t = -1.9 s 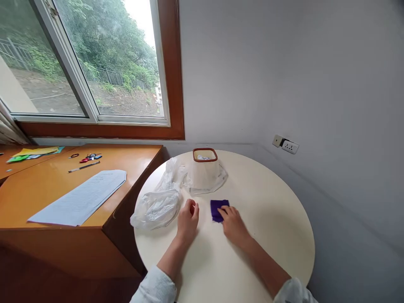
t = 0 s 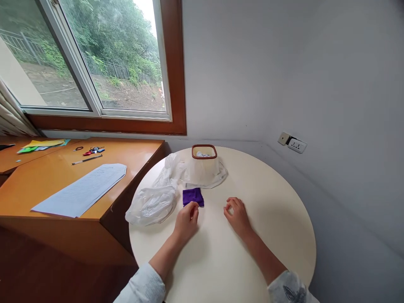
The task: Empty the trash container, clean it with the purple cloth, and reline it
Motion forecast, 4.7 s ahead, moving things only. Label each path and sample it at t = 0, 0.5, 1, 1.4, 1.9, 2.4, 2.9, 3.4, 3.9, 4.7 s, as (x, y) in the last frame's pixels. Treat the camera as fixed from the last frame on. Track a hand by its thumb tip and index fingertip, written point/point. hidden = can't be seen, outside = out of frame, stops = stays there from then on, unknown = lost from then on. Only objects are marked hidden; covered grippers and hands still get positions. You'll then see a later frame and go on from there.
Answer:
purple cloth: (193, 197) (193, 197) (193, 197) (193, 197) (193, 197) (193, 197) (193, 197) (193, 197) (187, 199) (178, 197)
left hand: (195, 209)/(199, 211) (215, 245)/(221, 223) unknown
right hand: (228, 208)/(227, 210) (238, 236)/(233, 217) unknown

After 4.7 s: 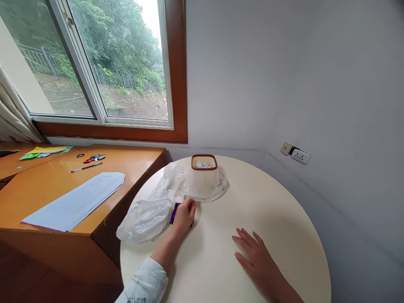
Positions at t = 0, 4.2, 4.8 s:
cream plastic trash container: (205, 177) hidden (220, 203)
brown container rim ring: (204, 162) (252, 192) (250, 193)
white liner bag with paper trash: (206, 185) hidden (221, 220)
right hand: (237, 254)/(232, 240) (249, 202)/(246, 200) (248, 202)/(244, 199)

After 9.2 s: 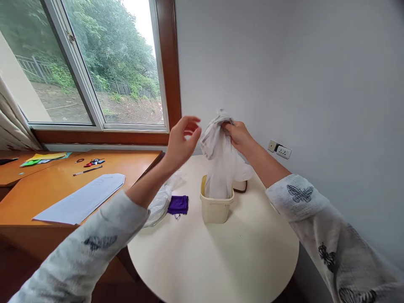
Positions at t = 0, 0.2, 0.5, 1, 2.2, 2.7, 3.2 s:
cream plastic trash container: (217, 205) (217, 205) (217, 198) (207, 170) (208, 177) stops
white liner bag with paper trash: (222, 162) (228, 151) (260, 124) (263, 168) (253, 190) (251, 185) (253, 185)
left hand: (202, 131)/(203, 125) (210, 183)/(214, 180) (214, 199)/(215, 196) (221, 185)/(219, 168) (229, 226)/(231, 228) (229, 222)/(235, 224) (225, 217)/(221, 218)
right hand: (219, 124)/(221, 125) (232, 104)/(235, 106) (277, 54)/(286, 58) (253, 109)/(258, 114) (251, 129)/(253, 134) unknown

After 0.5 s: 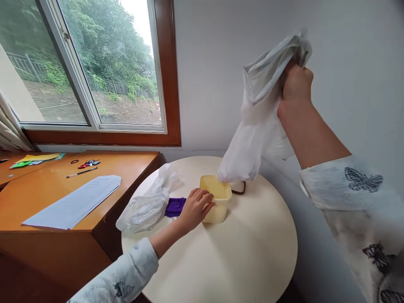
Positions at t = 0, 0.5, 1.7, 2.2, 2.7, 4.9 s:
cream plastic trash container: (216, 201) (207, 173) (205, 178) stops
white liner bag with paper trash: (259, 126) (262, 171) (252, 194) (250, 188) (252, 188) (213, 201)
left hand: (213, 203)/(214, 199) (219, 188)/(217, 170) (227, 230)/(229, 231) (228, 226)/(233, 227) (223, 220)/(220, 221) (217, 190)/(220, 191)
right hand: (277, 56)/(286, 61) (253, 112)/(257, 117) (250, 132)/(252, 136) unknown

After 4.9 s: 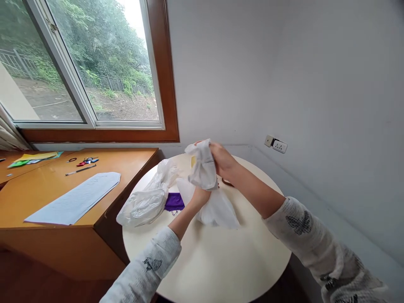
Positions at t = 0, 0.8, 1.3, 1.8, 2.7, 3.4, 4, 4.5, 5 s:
white liner bag with paper trash: (210, 194) (214, 210) (213, 221) (210, 216) (216, 205) (218, 203) (215, 203) (213, 202) (211, 192)
left hand: (214, 184)/(218, 184) (206, 201)/(215, 198) (208, 209)/(218, 201) (207, 207)/(210, 205) (208, 203)/(212, 201) (211, 196)/(215, 188) (219, 187)/(218, 181) (209, 195)/(205, 174) (219, 195)/(220, 184)
right hand: (199, 145)/(201, 147) (241, 157)/(236, 153) (218, 215)/(208, 196) (234, 191)/(236, 193) (225, 168)/(223, 168) (221, 171)/(223, 174) (217, 174)/(217, 176) (224, 163)/(227, 165) (232, 161)/(229, 156)

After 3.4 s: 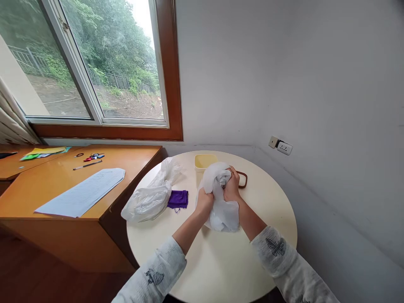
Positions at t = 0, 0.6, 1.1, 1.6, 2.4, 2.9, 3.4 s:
white liner bag with paper trash: (221, 202) (219, 202) (216, 201) (215, 191) (210, 200) (205, 218) (212, 211)
left hand: (215, 195)/(218, 188) (223, 186)/(222, 180) (213, 193)/(209, 172) (223, 194)/(224, 183) (225, 183)/(220, 168) (205, 182)/(221, 187) (224, 197)/(226, 188)
right hand: (225, 171)/(227, 173) (221, 173)/(221, 175) (229, 163)/(231, 165) (237, 161)/(234, 156) (188, 222)/(186, 221) unknown

